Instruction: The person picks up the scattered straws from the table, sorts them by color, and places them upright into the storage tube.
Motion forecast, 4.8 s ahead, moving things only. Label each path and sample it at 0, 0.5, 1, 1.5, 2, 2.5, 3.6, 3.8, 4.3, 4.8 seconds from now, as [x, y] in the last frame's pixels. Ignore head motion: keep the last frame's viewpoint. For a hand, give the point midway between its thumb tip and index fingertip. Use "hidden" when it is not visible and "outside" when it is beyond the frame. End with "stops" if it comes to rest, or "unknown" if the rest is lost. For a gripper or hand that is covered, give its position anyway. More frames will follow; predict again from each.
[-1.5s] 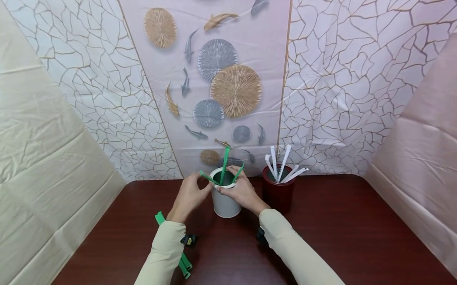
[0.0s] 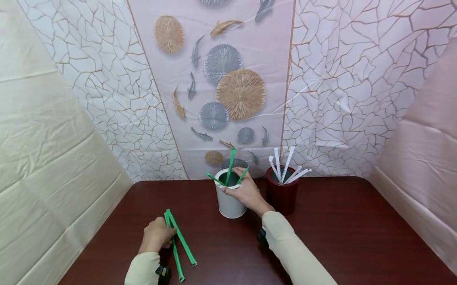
green wrapped straw: [174, 246] [169, 227] [189, 154] [228, 163] [234, 177] stops
green wrapped straw: [181, 237] [181, 237] [181, 237] [181, 237] [181, 237] [181, 237] [179, 236] [179, 236] [177, 196] [193, 144]
left hand: [178, 232] [173, 213] [192, 151] [234, 166] [232, 177] [191, 173] [183, 229] [184, 229] [177, 180] [196, 140]

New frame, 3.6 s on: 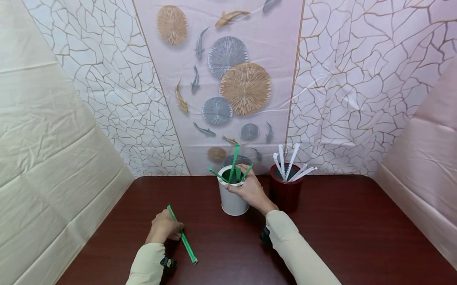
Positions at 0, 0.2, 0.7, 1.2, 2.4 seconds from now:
green wrapped straw: [182, 234] [182, 234] [180, 193] [200, 140] [224, 168]
left hand: [185, 227] [186, 226] [179, 177] [200, 136] [229, 171]

